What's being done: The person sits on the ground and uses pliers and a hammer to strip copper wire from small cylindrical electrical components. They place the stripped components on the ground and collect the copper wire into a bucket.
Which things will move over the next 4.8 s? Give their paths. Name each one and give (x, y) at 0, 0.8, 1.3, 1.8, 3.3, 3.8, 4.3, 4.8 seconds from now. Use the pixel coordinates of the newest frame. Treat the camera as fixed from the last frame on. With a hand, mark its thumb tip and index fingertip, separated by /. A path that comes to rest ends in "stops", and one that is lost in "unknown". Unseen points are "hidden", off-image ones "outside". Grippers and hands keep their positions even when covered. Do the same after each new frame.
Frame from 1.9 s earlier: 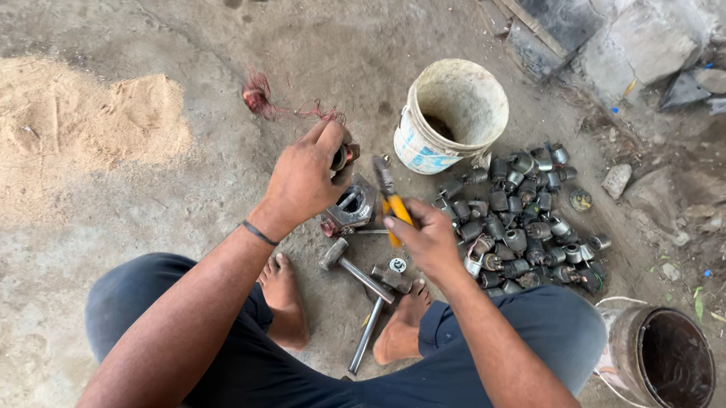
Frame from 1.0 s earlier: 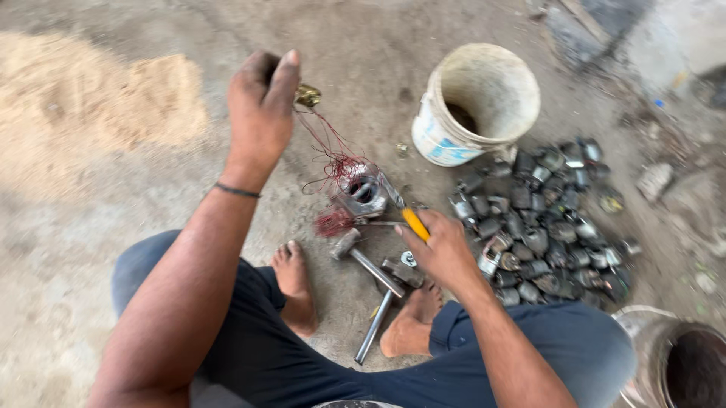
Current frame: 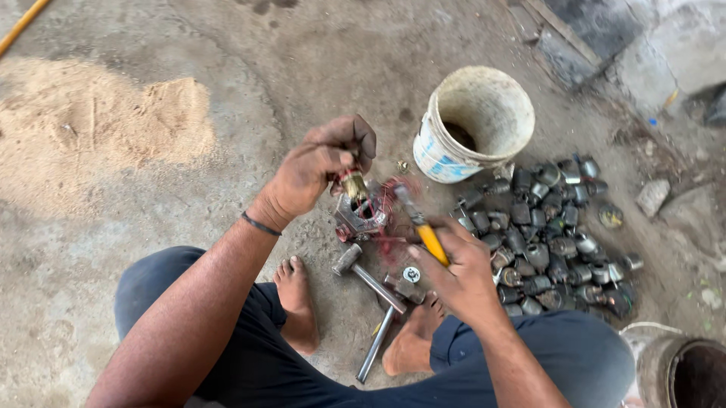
yellow-handled pliers: (422, 228) (425, 228) (407, 219) (402, 221) (406, 217) (398, 223) (400, 223) (381, 234)
copper-wound cylindrical component: (352, 181) (362, 175) (378, 175) (375, 177) (360, 170) (367, 176) (359, 154) (284, 112)
tangle of copper wire: (388, 215) (357, 225) (351, 232) (341, 232) (332, 238) (341, 244) (344, 231) (305, 197)
left hand: (352, 155)/(366, 155) (374, 144)/(356, 161) (388, 158)/(352, 167) (390, 158)/(353, 168) (376, 147)/(342, 165) (387, 156)/(346, 170) (387, 149)/(350, 158) (272, 58)/(276, 99)
right hand: (414, 250)/(422, 238) (416, 248)/(429, 234) (403, 247)/(418, 230) (399, 242)/(415, 232) (405, 240)/(417, 221) (397, 246)/(411, 230) (393, 239)/(409, 230) (389, 252)/(385, 261)

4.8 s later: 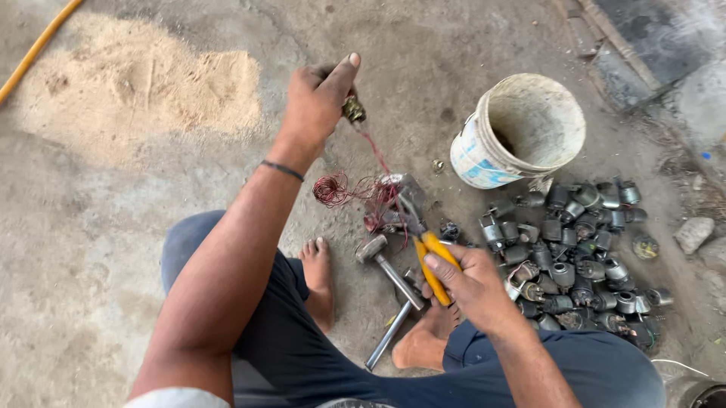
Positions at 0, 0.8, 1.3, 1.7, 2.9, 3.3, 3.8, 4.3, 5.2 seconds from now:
yellow-handled pliers: (423, 241) (433, 229) (441, 246) (489, 225) (432, 262) (498, 223) (447, 213) (428, 227) (436, 227)
copper-wound cylindrical component: (352, 109) (408, 180) (359, 113) (396, 145) (303, 64) (366, 123) (413, 165) (399, 154) (411, 170)
tangle of copper wire: (357, 193) (373, 231) (360, 183) (383, 193) (333, 144) (360, 189) (383, 229) (372, 219) (372, 232)
left hand: (352, 56)/(346, 95) (424, 152)/(397, 161) (361, 67)/(352, 98) (406, 113)/(384, 123) (279, 11)/(296, 50) (369, 81)/(350, 110) (433, 146)/(391, 157) (409, 116)/(386, 128) (429, 144)/(398, 149)
right hand: (430, 259)/(422, 268) (428, 251)/(443, 239) (443, 264)/(438, 267) (477, 246)/(485, 230) (440, 284)/(428, 269) (489, 241)/(492, 240) (444, 242)/(459, 223) (424, 247)/(436, 253) (433, 253)/(444, 235)

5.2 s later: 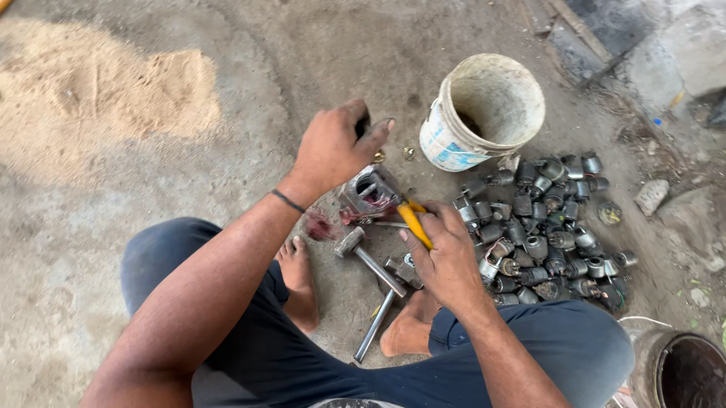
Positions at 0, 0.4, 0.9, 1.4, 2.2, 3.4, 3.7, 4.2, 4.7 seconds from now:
yellow-handled pliers: (405, 209) (411, 216) (403, 232) (468, 195) (393, 210) (464, 198) (455, 191) (399, 211) (376, 265)
copper-wound cylindrical component: (374, 153) (368, 139) (260, 51) (345, 116) (385, 149) (169, 6) (274, 62) (385, 137) (274, 45)
tangle of copper wire: (340, 220) (365, 209) (315, 150) (334, 175) (379, 191) (263, 85) (295, 129) (386, 176) (340, 109)
left hand: (389, 125)/(359, 133) (392, 138)/(358, 142) outside/(253, 29) (351, 77)/(331, 102) (392, 122)/(370, 136) outside (263, 13)/(255, 41) (391, 122)/(363, 123) (258, 11)/(265, 25)
right hand: (403, 235)/(413, 216) (411, 240)/(422, 224) (422, 256)/(406, 250) (458, 216)/(464, 208) (401, 231)/(389, 227) (471, 219)/(452, 216) (463, 213)/(449, 202) (417, 235)/(396, 224) (387, 290)/(378, 277)

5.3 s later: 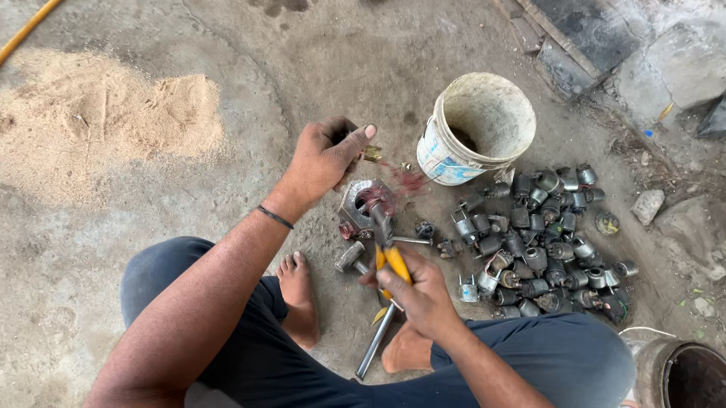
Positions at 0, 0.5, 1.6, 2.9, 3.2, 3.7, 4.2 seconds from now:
yellow-handled pliers: (387, 252) (391, 237) (404, 245) (402, 257) (399, 270) (357, 318) (357, 318)
copper-wound cylindrical component: (368, 152) (398, 176) (364, 153) (344, 177) (341, 185) (336, 196) (332, 205)
steel-handled hammer: (357, 264) (357, 264) (357, 264) (357, 264) (357, 264) (363, 261) (374, 278)
tangle of copper wire: (395, 188) (401, 212) (388, 171) (319, 218) (330, 220) (314, 187) (276, 223)
left hand: (371, 130)/(359, 152) (398, 157)/(382, 175) (365, 131)/(363, 140) (342, 178)/(336, 170) (331, 193)/(334, 181) (343, 223)/(338, 227) (334, 207)/(327, 212)
right hand: (382, 275)/(373, 271) (396, 251)/(379, 247) (396, 271)/(393, 254) (408, 272)/(422, 267) (405, 285)/(415, 281) (374, 301)/(382, 293) (380, 290)/(387, 278)

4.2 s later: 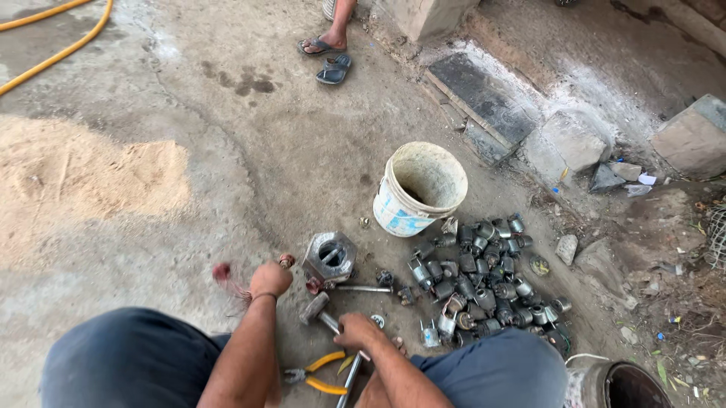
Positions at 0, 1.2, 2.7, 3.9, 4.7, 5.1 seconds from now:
copper-wound cylindrical component: (285, 262) (322, 284) stops
steel-handled hammer: (329, 321) (331, 344) (342, 284) (372, 248) (352, 278) (368, 251)
tangle of copper wire: (228, 280) (277, 262) stops
left hand: (287, 263)/(279, 268) (320, 295)/(312, 288) (325, 295)/(315, 293) (320, 292)/(313, 294) (318, 290)/(315, 294) (323, 294)/(316, 294)
right hand: (331, 340)/(337, 329) (339, 366)/(352, 348) (337, 304)/(343, 317) (354, 268)/(355, 282) (341, 292)/(347, 304) (350, 276)/(357, 288)

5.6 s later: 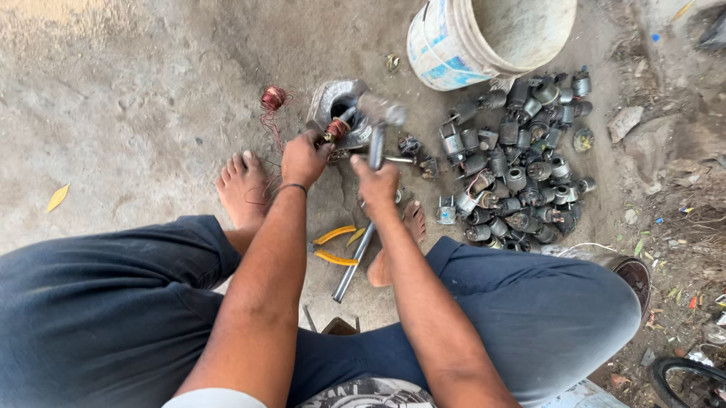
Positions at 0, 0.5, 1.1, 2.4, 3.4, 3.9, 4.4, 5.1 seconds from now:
copper-wound cylindrical component: (335, 130) (333, 138) (340, 130) (330, 122) (393, 131) (467, 166) (492, 173) (533, 178)
steel-handled hammer: (378, 131) (351, 151) (419, 132) (436, 115) (373, 296) stops
left hand: (334, 146)/(323, 140) (323, 147)/(319, 143) (334, 143)/(322, 142) (320, 135)/(311, 127) (378, 145)/(377, 125) (471, 200)/(461, 159) (488, 181)/(488, 166) (522, 191)/(520, 168)
right hand: (354, 158)/(365, 175) (339, 176)/(356, 183) (382, 133)/(394, 138) (381, 137)/(385, 151) (433, 114)/(453, 111) (480, 162)/(478, 162) (514, 170)/(510, 163) (543, 175)/(550, 167)

